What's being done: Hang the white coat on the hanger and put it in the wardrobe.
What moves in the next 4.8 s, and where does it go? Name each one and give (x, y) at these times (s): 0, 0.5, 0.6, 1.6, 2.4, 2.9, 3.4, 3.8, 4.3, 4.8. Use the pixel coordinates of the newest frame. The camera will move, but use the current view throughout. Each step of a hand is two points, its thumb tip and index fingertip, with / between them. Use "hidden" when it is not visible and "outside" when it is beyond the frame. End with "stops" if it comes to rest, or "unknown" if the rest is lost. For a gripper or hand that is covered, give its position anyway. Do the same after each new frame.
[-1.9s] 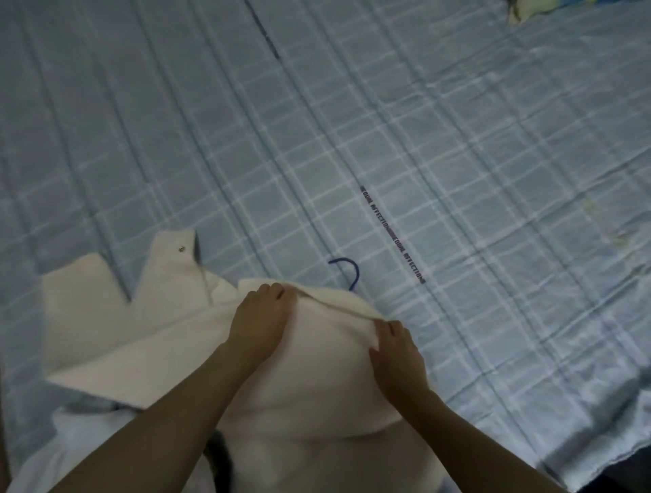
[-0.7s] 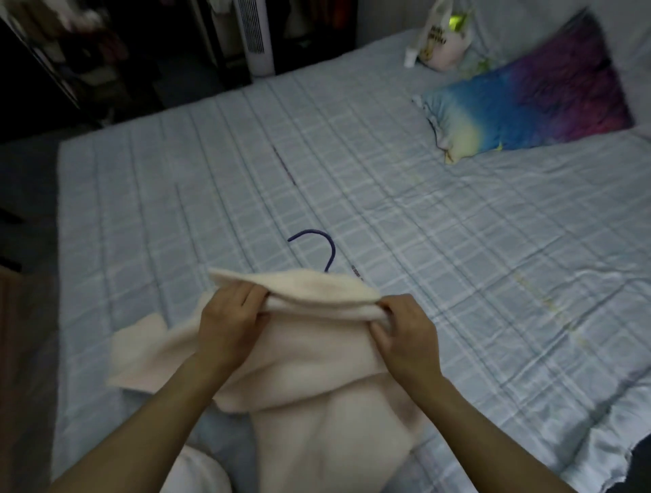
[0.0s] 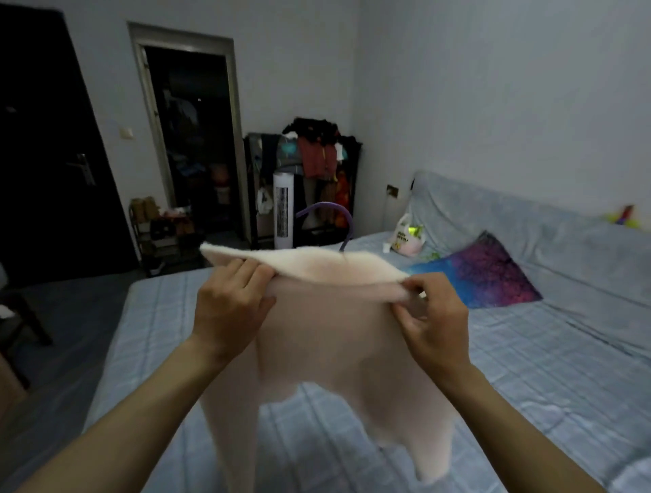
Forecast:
white fleece coat: (325, 346) (375, 399) (401, 427) hidden hidden hidden hidden hidden hidden hidden
purple hanger: (345, 244) (387, 189) (407, 192) hidden hidden hidden hidden hidden hidden hidden
left hand: (264, 285)/(263, 279) (268, 274)/(257, 271) (279, 288)/(265, 282) unknown
right hand: (397, 302)/(407, 287) (458, 274)/(480, 264) (476, 285)/(492, 277) unknown

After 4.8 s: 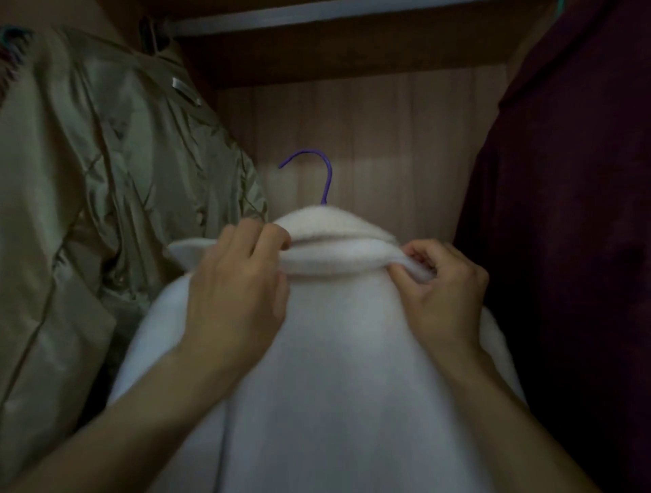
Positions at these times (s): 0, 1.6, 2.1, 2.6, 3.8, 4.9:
white fleece coat: (331, 366) (124, 400) (146, 395) (170, 389) (215, 282) (158, 155)
purple hanger: (324, 199) (151, 238) (165, 232) (182, 226) (219, 118) (176, 31)
left hand: (275, 278)/(278, 249) (98, 302)/(129, 268) unknown
right hand: (394, 262)/(400, 252) (290, 287)/(274, 246) unknown

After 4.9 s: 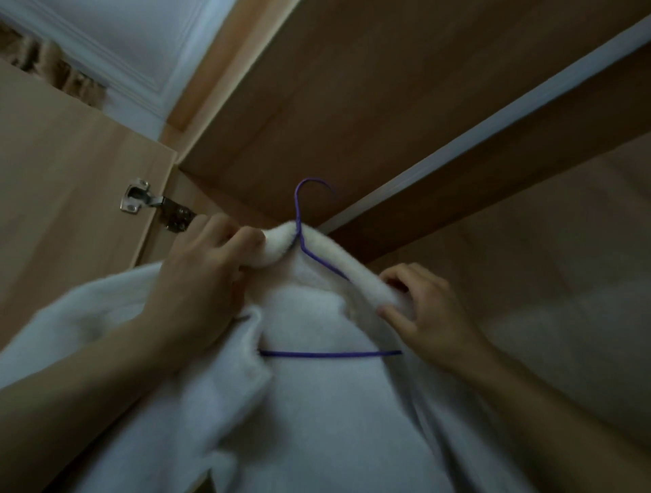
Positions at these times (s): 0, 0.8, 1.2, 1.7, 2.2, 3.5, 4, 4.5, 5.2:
white fleece coat: (295, 386) (319, 349) (313, 363) (310, 372) (308, 382) (312, 387) (318, 397) (314, 402) (311, 467)
purple hanger: (302, 242) (336, 242) (332, 255) (330, 259) (330, 259) (330, 259) (334, 263) stops
left hand: (236, 273)/(248, 246) (299, 254)/(305, 246) (298, 281)/(303, 262) (305, 311)/(300, 258) (303, 328)/(297, 269) unknown
right hand: (375, 307)/(378, 285) (389, 283)/(386, 274) (392, 309)/(379, 301) (373, 325)/(379, 288) (390, 323)/(376, 291) (386, 321)/(379, 300) (378, 343)/(385, 302) (373, 344)/(385, 310) (394, 407)/(403, 363)

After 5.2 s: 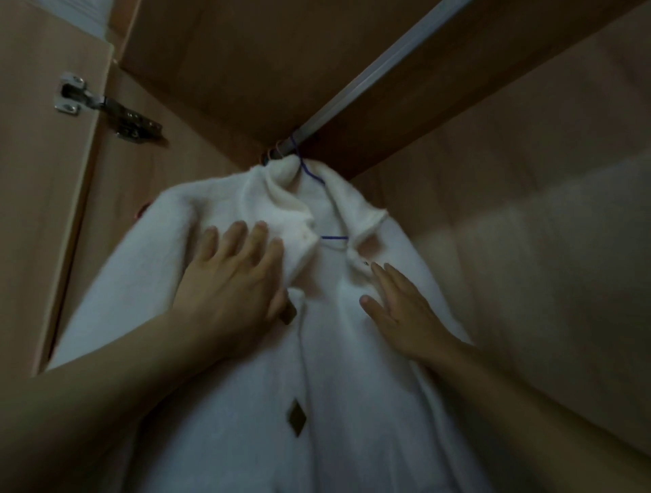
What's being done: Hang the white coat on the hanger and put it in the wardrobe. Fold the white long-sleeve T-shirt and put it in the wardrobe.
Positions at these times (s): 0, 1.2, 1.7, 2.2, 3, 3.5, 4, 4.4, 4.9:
white fleece coat: (285, 341) (158, 486) (158, 486) (158, 486) hidden hidden hidden hidden hidden
left hand: (295, 290)/(279, 240) outside unknown

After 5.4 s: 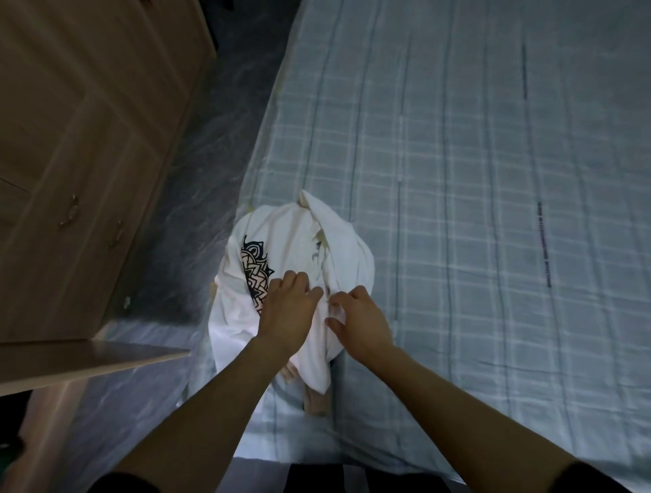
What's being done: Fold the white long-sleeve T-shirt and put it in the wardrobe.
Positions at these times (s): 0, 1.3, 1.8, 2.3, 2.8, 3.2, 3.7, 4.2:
white long-sleeve T-shirt with mandala print: (295, 274) (436, 318) (603, 355) outside outside outside outside outside
left hand: (298, 309)/(309, 303) (638, 263)/(627, 270) outside outside unknown

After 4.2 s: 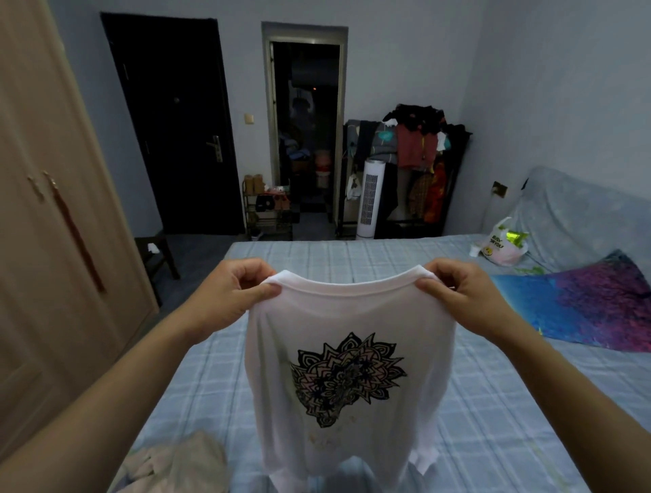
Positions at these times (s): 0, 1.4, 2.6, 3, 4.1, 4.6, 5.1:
white long-sleeve T-shirt with mandala print: (349, 381) (333, 236) (332, 437) outside outside stops
left hand: (279, 286)/(279, 289) (286, 170)/(286, 174) outside outside outside/(309, 476) (308, 453)/(301, 430) (297, 402)/(297, 387)
right hand: (418, 279)/(417, 285) (391, 177)/(389, 180) outside outside outside/(368, 480) (365, 448)/(372, 424) (363, 411)/(362, 392)

